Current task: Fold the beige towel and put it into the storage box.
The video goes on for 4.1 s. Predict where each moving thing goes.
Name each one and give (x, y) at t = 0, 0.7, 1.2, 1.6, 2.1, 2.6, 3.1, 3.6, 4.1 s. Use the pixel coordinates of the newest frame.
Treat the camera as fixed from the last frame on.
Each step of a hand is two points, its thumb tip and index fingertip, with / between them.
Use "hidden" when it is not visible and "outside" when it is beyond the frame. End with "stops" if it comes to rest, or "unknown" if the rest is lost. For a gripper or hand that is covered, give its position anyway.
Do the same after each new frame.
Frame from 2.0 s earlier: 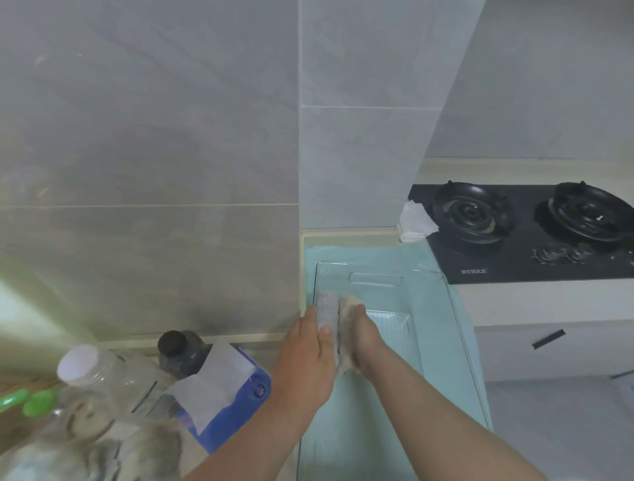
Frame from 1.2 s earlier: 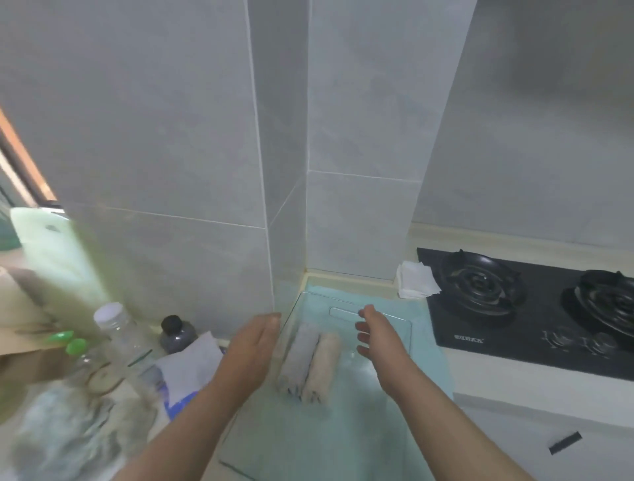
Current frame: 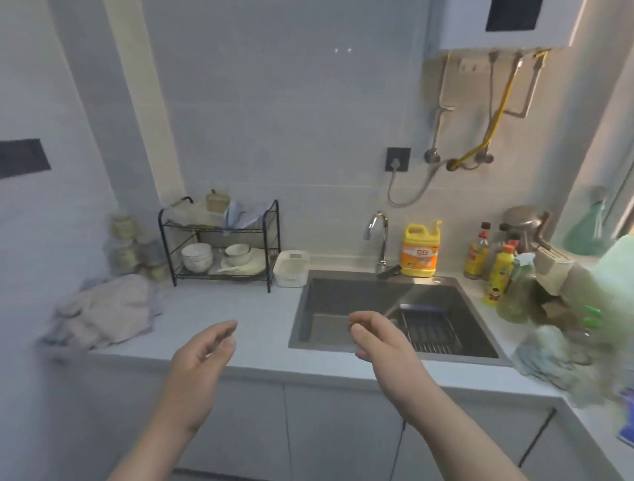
beige towel: (111, 307) (111, 307) (111, 307) (113, 305) (114, 307) (98, 259) (136, 239) (193, 254) (217, 336)
left hand: (237, 339)/(243, 322) (122, 310)/(127, 299) (108, 288)/(110, 281) (87, 292)/(89, 286) (89, 289)/(87, 286) (96, 237)/(101, 222) (146, 207)/(154, 207) (176, 223)/(182, 217) (176, 329)/(194, 333)
right hand: (353, 324)/(344, 314) (201, 290)/(198, 285) (171, 277)/(170, 277) (136, 283)/(140, 284) (123, 274)/(118, 274) (127, 264)/(128, 263) (156, 255)/(162, 249) (218, 252)/(218, 257) (226, 326)/(231, 335)

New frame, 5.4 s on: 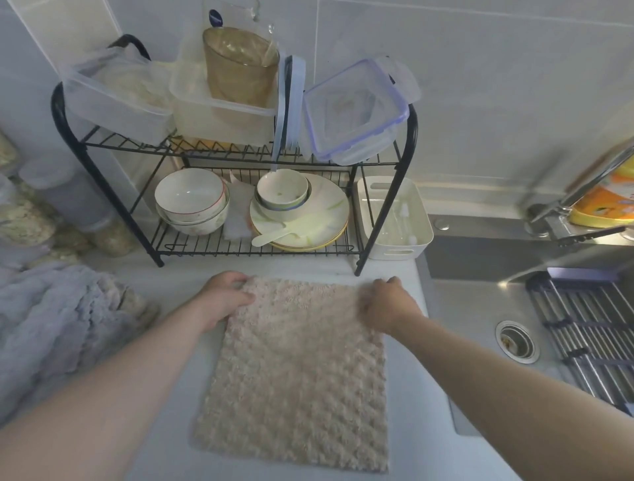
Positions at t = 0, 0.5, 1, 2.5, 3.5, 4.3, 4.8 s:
beige towel: (300, 369) (309, 379) (309, 388) (315, 395) (336, 372) (304, 346) (295, 364)
left hand: (253, 302)/(250, 282) (231, 323)/(237, 320) (269, 349)/(281, 329) (219, 398)/(231, 378) (315, 399)/(293, 341) (267, 404)/(261, 368) (250, 390)/(248, 347)
right hand: (368, 306)/(377, 299) (397, 333)/(389, 331) (392, 411)/(384, 411) (395, 442)/(392, 441) (409, 364)/(402, 364) (277, 360)/(283, 335) (321, 357)/(300, 333)

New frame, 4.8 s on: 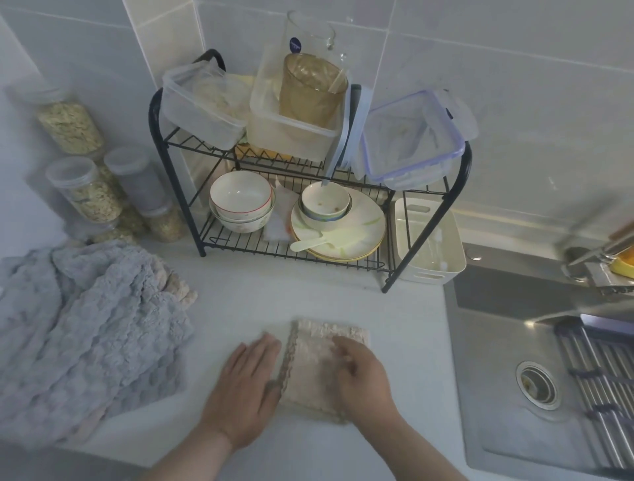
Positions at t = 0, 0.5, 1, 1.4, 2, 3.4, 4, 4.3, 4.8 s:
beige towel: (319, 368) (330, 352) (321, 448) outside outside hidden hidden hidden hidden
left hand: (274, 385)/(276, 345) (318, 394)/(313, 351) (308, 464)/(326, 433) outside unknown
right hand: (344, 366)/(327, 340) (350, 379)/(358, 377) (365, 470)/(340, 418) outside outside unknown

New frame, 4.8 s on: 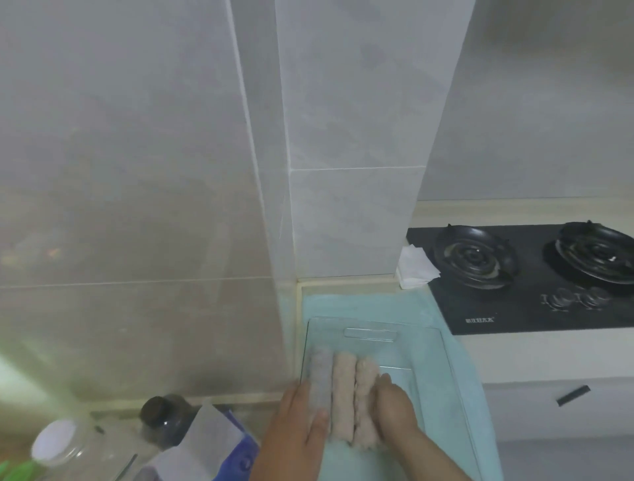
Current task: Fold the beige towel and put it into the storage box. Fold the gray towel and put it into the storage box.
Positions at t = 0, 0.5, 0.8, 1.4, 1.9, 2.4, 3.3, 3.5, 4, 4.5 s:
left hand: (322, 397)/(305, 364) (319, 400)/(311, 371) (298, 413)/(301, 393) outside unknown
right hand: (388, 379)/(370, 397) (380, 372)/(364, 390) (381, 380)/(386, 373) outside unknown

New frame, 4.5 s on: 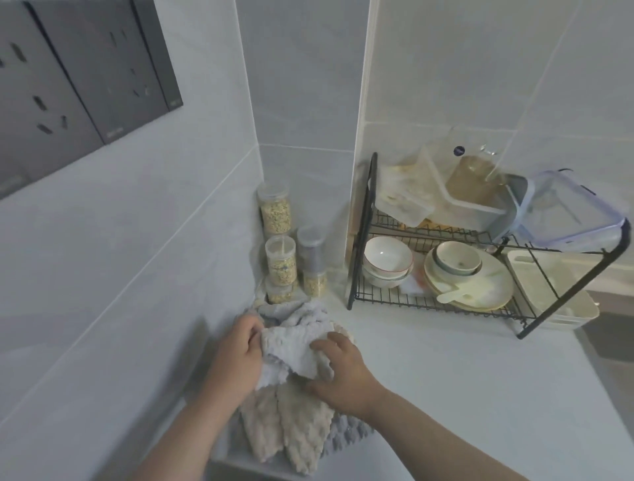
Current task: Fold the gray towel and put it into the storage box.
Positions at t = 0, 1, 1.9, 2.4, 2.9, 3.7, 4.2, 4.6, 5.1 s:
gray towel: (292, 345) (298, 324) (531, 318) (509, 439) (480, 409) (489, 413) (493, 440) (496, 449) (495, 446)
left hand: (256, 335)/(262, 342) (251, 267)/(255, 277) (443, 275)/(456, 287) (458, 461)/(438, 460) (465, 451)/(441, 389) (423, 339)/(426, 340) (415, 456)/(423, 457) (435, 468)/(422, 479) (472, 458)/(440, 392)
right hand: (309, 387)/(310, 352) (363, 254)/(362, 261) outside/(624, 310) outside (532, 475)/(507, 398) (555, 371)/(548, 366) outside outside (552, 446)/(560, 451)

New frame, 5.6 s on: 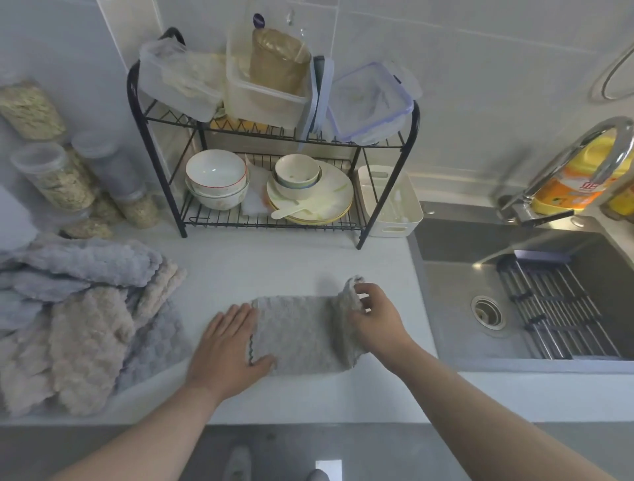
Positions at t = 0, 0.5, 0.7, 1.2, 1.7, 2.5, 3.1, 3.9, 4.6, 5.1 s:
gray towel: (307, 332) (282, 325) (282, 325) (287, 330) (288, 317) (311, 304) (239, 311) (490, 260) hidden hidden
left hand: (274, 354)/(254, 304) (272, 360)/(252, 311) (266, 355)/(249, 315) (260, 349)/(251, 317) (276, 309)/(280, 266) (270, 312)/(276, 273) (220, 308)/(202, 275) (406, 289)/(435, 208) unknown
right hand: (351, 305)/(347, 291) (271, 322)/(276, 317) (271, 329)/(265, 321) (312, 327)/(323, 328) (310, 313)/(306, 299) (349, 306)/(330, 277) (271, 285)/(280, 279) (538, 329)/(561, 250) unknown

